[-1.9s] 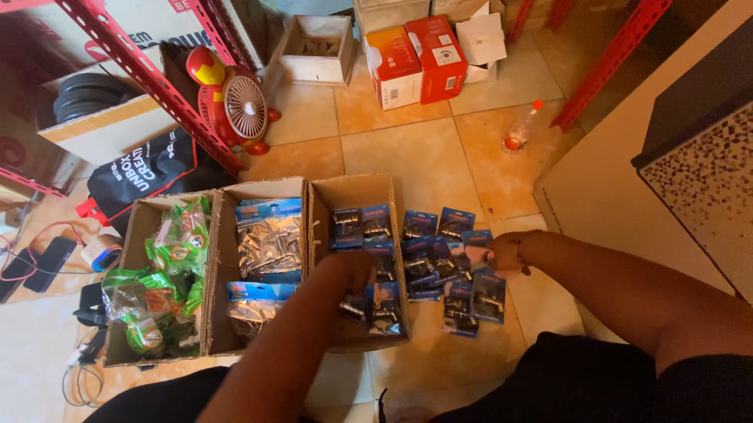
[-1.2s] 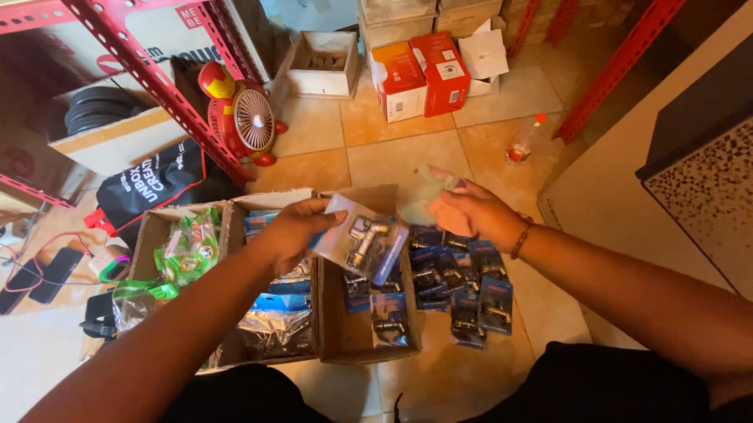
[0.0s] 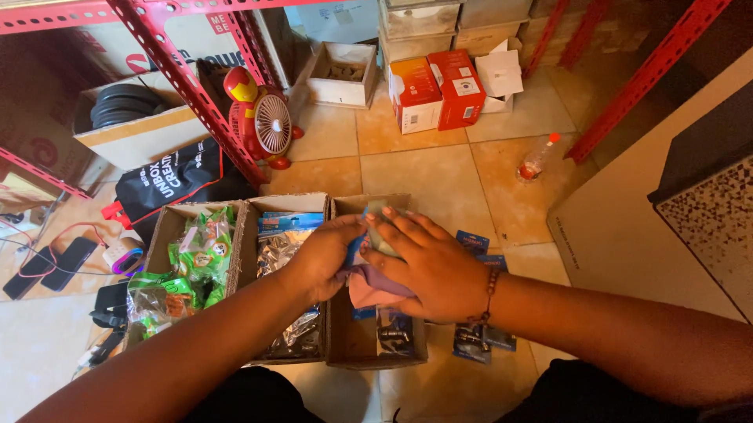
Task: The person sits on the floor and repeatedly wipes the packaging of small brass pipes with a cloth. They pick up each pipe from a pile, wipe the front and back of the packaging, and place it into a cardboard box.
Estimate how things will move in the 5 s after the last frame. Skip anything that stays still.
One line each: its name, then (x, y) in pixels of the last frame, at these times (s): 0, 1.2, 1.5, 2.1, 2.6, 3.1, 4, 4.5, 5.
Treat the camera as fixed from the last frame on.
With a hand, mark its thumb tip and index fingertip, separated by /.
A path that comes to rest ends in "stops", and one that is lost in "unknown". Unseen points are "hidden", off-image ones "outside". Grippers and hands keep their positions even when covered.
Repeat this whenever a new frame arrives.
pink and green wiping cloth: (376, 268) (409, 231) (393, 244) (406, 250) (410, 253) (407, 225) (382, 258) (354, 284) (383, 256)
blue packaged brass pipe: (356, 253) (374, 227) (378, 232) (409, 290) (377, 247) (366, 235) (371, 250) (379, 242) (371, 244)
left hand: (362, 219)/(376, 218) (338, 200)/(348, 198) (345, 207)/(355, 205) (389, 229)/(404, 240) (350, 201)/(381, 233) (334, 198)/(393, 207) (334, 201)/(388, 218) (347, 167)/(412, 221) (351, 199)/(393, 230)
right hand: (389, 304)/(362, 251) (411, 253)/(408, 241) (386, 286)/(392, 281) (401, 263)/(397, 225) (394, 255)/(401, 241) (381, 290)/(382, 287) (403, 265)/(355, 218) (359, 298)/(358, 298) (398, 264)/(384, 268)

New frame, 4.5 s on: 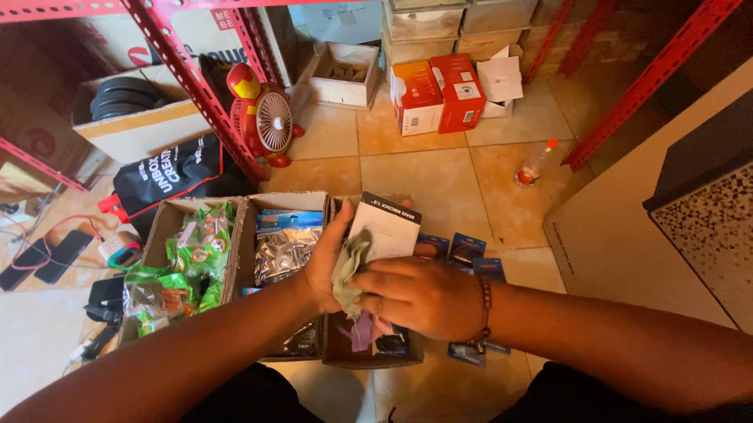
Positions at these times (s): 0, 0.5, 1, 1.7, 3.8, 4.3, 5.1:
pink and green wiping cloth: (354, 286) (384, 258) (374, 258) (424, 273) (487, 283) (485, 274) (483, 238)
blue packaged brass pipe: (379, 244) (370, 247) (366, 245) (387, 267) (470, 301) stops
blue packaged brass pipe: (392, 342) (392, 342) (392, 342) (392, 342) (392, 342) (393, 319) (371, 245)
left hand: (348, 170)/(412, 224) (352, 201)/(393, 233) (337, 201)/(375, 227) (367, 238)/(397, 292) (389, 319)/(377, 307) (379, 319)/(373, 320) (341, 211)/(342, 208)
right hand: (359, 300)/(358, 300) (398, 266)/(384, 270) (379, 303)/(378, 270) (403, 281)/(394, 254) (530, 277)/(497, 284) (512, 282)/(490, 273) (489, 230)/(477, 221)

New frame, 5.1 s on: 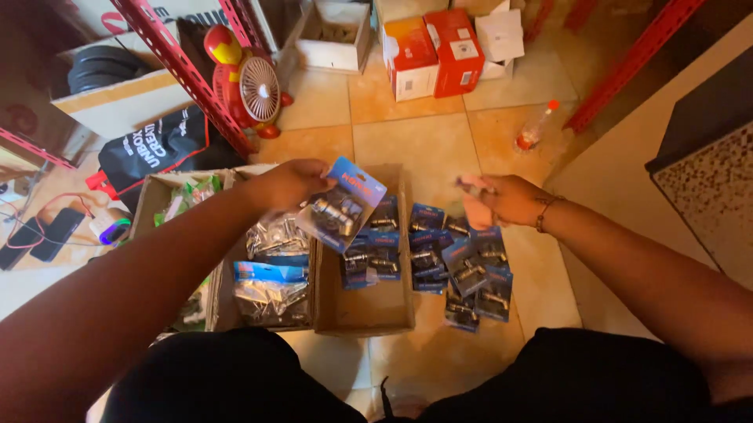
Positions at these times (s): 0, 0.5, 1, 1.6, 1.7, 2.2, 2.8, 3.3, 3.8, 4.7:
pink and green wiping cloth: (476, 206) (363, 221) (362, 224) (381, 179) (377, 182) (321, 234) (397, 181) (410, 262) (401, 194) (324, 284)
blue packaged brass pipe: (344, 204) (338, 215) (344, 235) (337, 203) (323, 188) (319, 193) (325, 214) (336, 256) (334, 266) (330, 230)
left hand: (330, 180)/(332, 177) (338, 190)/(352, 182) (344, 205)/(360, 187) (317, 182)/(340, 171) (308, 171)/(329, 158) (299, 175)/(313, 163) (316, 182)/(341, 175) (354, 220)/(393, 255) (340, 199)/(388, 233) (299, 187)/(347, 228)
right hand: (483, 198)/(471, 189) (371, 213)/(344, 180) (370, 233)/(347, 213) (409, 186)/(377, 170) (409, 189)/(377, 173) (343, 259)/(316, 245) (404, 188)/(386, 160) (381, 239)/(377, 239) (389, 198)/(400, 205) (340, 281)/(314, 259)

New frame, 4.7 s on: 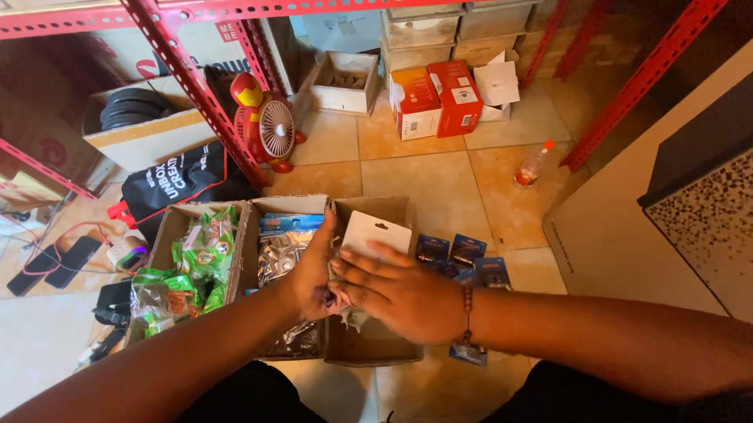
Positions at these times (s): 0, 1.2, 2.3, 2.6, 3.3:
pink and green wiping cloth: (349, 308) (360, 286) (476, 282) (537, 290) (509, 318)
blue packaged brass pipe: (372, 256) (361, 251) (415, 264) (496, 295) (482, 281)
left hand: (325, 215)/(368, 255) (327, 201)/(377, 226) (372, 244)/(378, 258) (385, 300)/(374, 314) (379, 288)/(377, 304)
right hand: (365, 306)/(341, 283) (371, 307)/(362, 300) (445, 268)/(446, 273) (508, 289)/(514, 285) (493, 294)/(485, 298)

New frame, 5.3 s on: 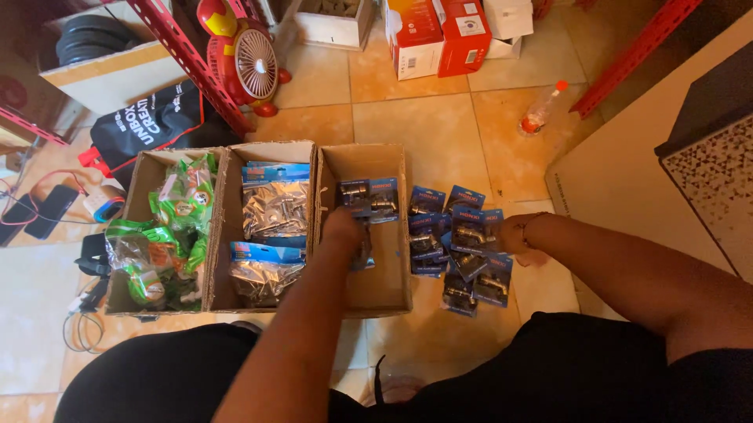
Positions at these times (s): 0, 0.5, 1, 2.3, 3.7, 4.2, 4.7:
pink and green wiping cloth: (526, 255) (541, 269) (495, 233) (408, 165) (444, 134) (441, 171) (377, 268)
blue packaged brass pipe: (361, 243) (341, 208) (353, 224) (360, 164) (362, 152) (371, 134) (365, 182)
left hand: (357, 226)/(345, 222) (319, 194)/(326, 188) (332, 180)/(336, 186) (308, 125)/(350, 134) (356, 153)/(370, 145) (359, 150)/(366, 121) (288, 125)/(401, 133)
right hand: (519, 247)/(522, 245) (534, 270)/(536, 268) (496, 233)/(491, 222) (418, 190)/(399, 174) (430, 156)/(430, 135) (410, 191)/(425, 194) (365, 239)/(376, 236)

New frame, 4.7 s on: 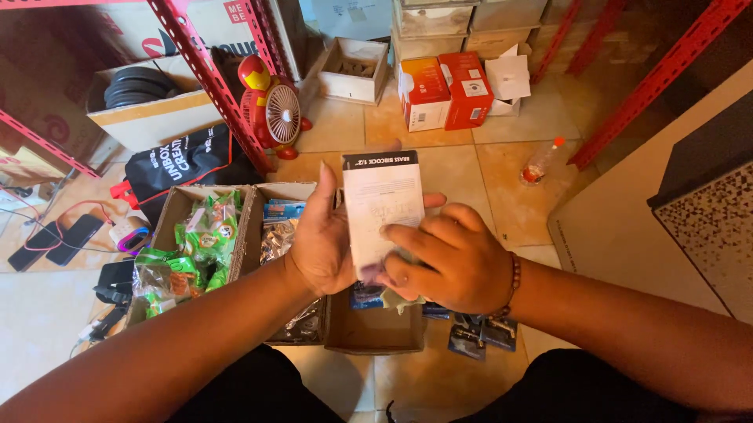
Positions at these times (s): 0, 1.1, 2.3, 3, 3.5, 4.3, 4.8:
pink and green wiping cloth: (394, 290) (405, 212) (416, 268) hidden hidden hidden hidden
blue packaged brass pipe: (385, 215) (402, 259) (380, 231) (446, 291) (467, 295) hidden hidden
left hand: (323, 166)/(415, 175) (380, 200)/(442, 239) (367, 205)/(398, 218) (374, 251)/(386, 292) (373, 253)/(386, 293) (375, 247)/(388, 288) (374, 243)/(378, 279)
right hand: (384, 264)/(394, 261) (417, 226)/(398, 161) (394, 274)/(393, 272) (464, 279)/(465, 285) (496, 292)/(494, 282) (461, 301)/(465, 306) (460, 287)/(458, 288)

